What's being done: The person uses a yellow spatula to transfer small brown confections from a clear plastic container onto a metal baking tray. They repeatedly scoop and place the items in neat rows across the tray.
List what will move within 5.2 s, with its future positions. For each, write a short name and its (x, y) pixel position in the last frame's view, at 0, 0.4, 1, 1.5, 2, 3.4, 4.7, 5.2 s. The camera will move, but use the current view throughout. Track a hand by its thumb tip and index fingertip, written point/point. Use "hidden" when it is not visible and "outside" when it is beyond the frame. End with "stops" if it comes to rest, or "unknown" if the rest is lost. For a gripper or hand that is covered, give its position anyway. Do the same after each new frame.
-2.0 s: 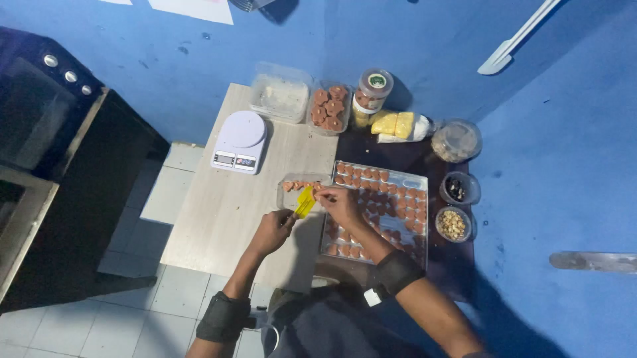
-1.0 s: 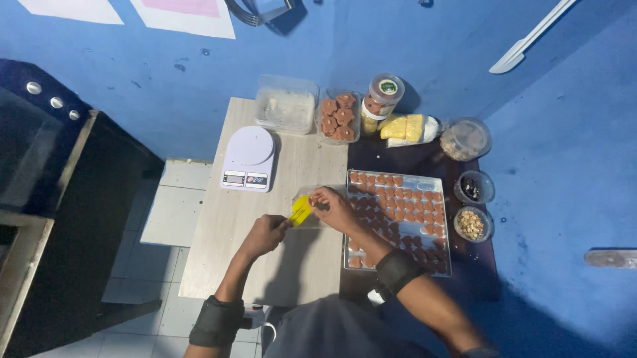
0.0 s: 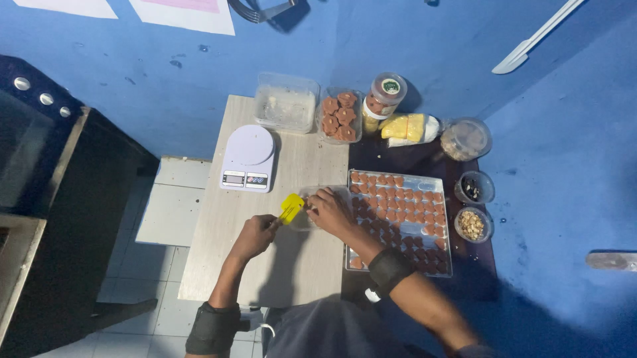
yellow spatula: (290, 210) (284, 210) (299, 212) (305, 215) (298, 227) (474, 241) (428, 223) (419, 231)
left hand: (278, 221)/(280, 224) (272, 222)/(273, 227) (286, 224)/(285, 228) (292, 229)/(292, 230) (287, 243)/(289, 244) (461, 249)/(458, 252) (420, 232)/(415, 233) (411, 240)/(405, 244)
right hand: (309, 213)/(310, 205) (302, 207)/(301, 200) (333, 202)/(333, 199) (326, 219)/(319, 214) (323, 219)/(316, 214) (478, 234)/(477, 220) (464, 218)/(462, 212) (434, 223)/(432, 221)

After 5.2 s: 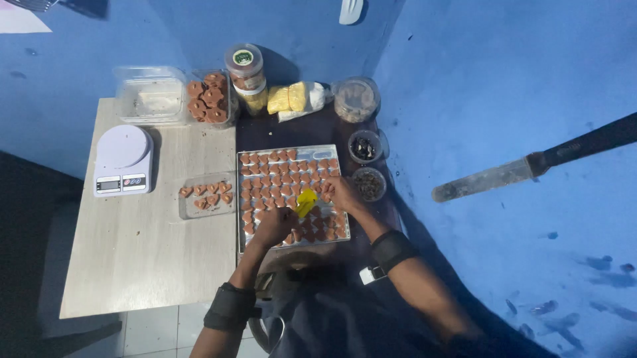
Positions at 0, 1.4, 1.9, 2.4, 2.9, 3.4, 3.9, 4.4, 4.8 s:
yellow spatula: (305, 204) (304, 197) (303, 200) (303, 203) (298, 208) (248, 207) (174, 216) (153, 218) (153, 206)
brown heart-shaped cookie: hidden hidden hidden hidden hidden (258, 198) (183, 202) (184, 200) hidden
left hand: (295, 215)/(294, 220) (296, 209)/(295, 213) (295, 211)/(292, 216) (294, 213)/(293, 219) (287, 216)/(288, 221) (237, 221)/(241, 226) (166, 230)/(172, 231) (144, 234)/(150, 235) (143, 223)/(151, 224)
right hand: (329, 193)/(326, 191) (324, 196)/(323, 191) (325, 189)/(326, 186) (320, 200)/(320, 188) (324, 199)/(319, 188) (262, 205)/(255, 197) (182, 207)/(180, 196) (188, 208)/(187, 200) (201, 202)/(195, 196)

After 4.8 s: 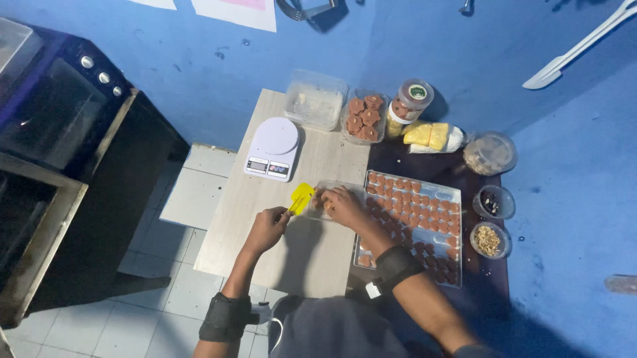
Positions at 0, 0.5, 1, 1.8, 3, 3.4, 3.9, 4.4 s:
yellow spatula: (300, 200) (302, 195) (303, 193) (304, 193) (307, 191) stops
left hand: (289, 212)/(290, 214) (291, 207)/(292, 209) (291, 207)/(292, 208) (294, 204)/(294, 208) (296, 203)/(296, 206) (300, 203)/(299, 207) stops
right hand: (327, 207)/(324, 200) (323, 211)/(320, 201) (320, 200)/(320, 193) (317, 208)/(318, 199) (339, 210)/(339, 199) (336, 206)/(335, 201) (357, 201)/(355, 201) (353, 206)/(351, 201)

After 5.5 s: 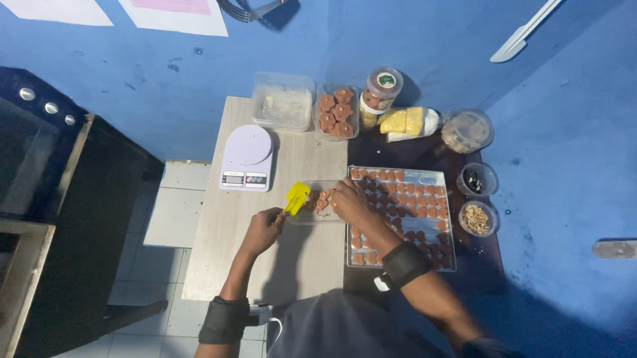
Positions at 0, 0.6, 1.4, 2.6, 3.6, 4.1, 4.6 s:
yellow spatula: (296, 200) (294, 197) (337, 207) (451, 230) (414, 217) (405, 229) (408, 229)
left hand: (285, 213)/(286, 215) (284, 211)/(284, 215) (325, 219)/(323, 221) (438, 241)/(432, 241) (405, 232)/(400, 230) (398, 241)/(395, 246) (398, 239)/(393, 241)
right hand: (335, 204)/(335, 200) (319, 209)/(319, 201) (367, 205)/(371, 202) (466, 219)/(466, 216) (463, 215)/(464, 209) (425, 213)/(423, 208) (416, 213)/(416, 209)

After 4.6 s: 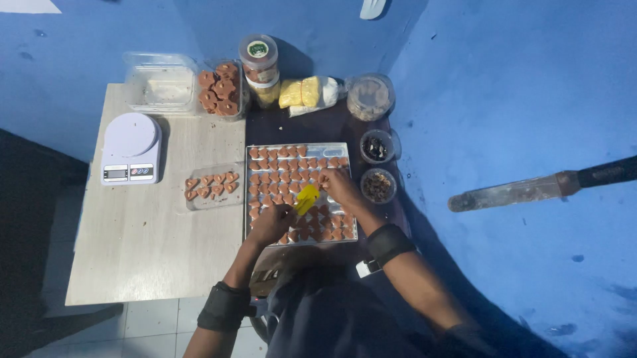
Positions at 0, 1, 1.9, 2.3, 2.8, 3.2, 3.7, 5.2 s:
yellow spatula: (306, 201) (302, 202) (302, 206) (289, 206) (245, 209) (194, 211) (186, 211) (272, 174)
brown heart-shaped cookie: hidden hidden (316, 189) (301, 193) (256, 192) (219, 188) hidden hidden
left hand: (294, 213)/(294, 216) (290, 214)/(290, 218) (291, 217)/(291, 220) (279, 218)/(282, 219) (238, 224)/(241, 228) (186, 229)/(191, 231) (174, 228)/(181, 229) (259, 185)/(260, 184)
right hand: (321, 184)/(319, 181) (322, 182)/(321, 177) (313, 197)/(311, 189) (300, 202)/(293, 190) (253, 198)/(250, 188) (221, 196)/(222, 188) (226, 199)/(225, 197) (282, 186)/(282, 183)

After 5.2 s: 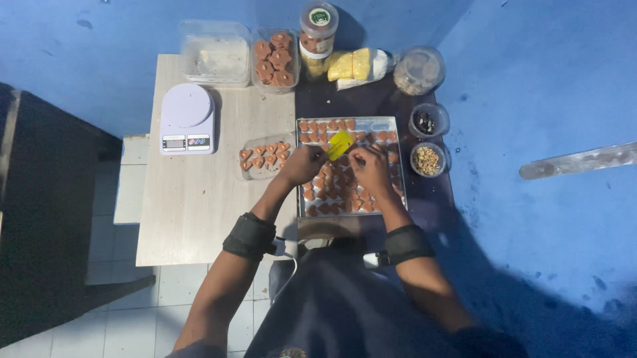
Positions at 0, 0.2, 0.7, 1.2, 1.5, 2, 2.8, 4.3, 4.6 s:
yellow spatula: (338, 146) (354, 148) (397, 133) (426, 138) (423, 140) (419, 141) (364, 146) (357, 173) (358, 177)
left hand: (327, 156)/(324, 157) (342, 157)/(339, 159) (385, 141)/(381, 142) (419, 144)/(409, 142) (415, 146)/(405, 145) (409, 148)/(401, 150) (356, 151)/(349, 152) (349, 176)/(346, 181) (349, 181)/(342, 184)
right hand: (351, 157)/(352, 155) (365, 162)/(365, 156) (408, 150)/(410, 149) (421, 156)/(427, 147) (419, 156)/(427, 150) (425, 157)/(427, 154) (380, 159)/(381, 154) (382, 166)/(371, 156) (378, 176)/(371, 161)

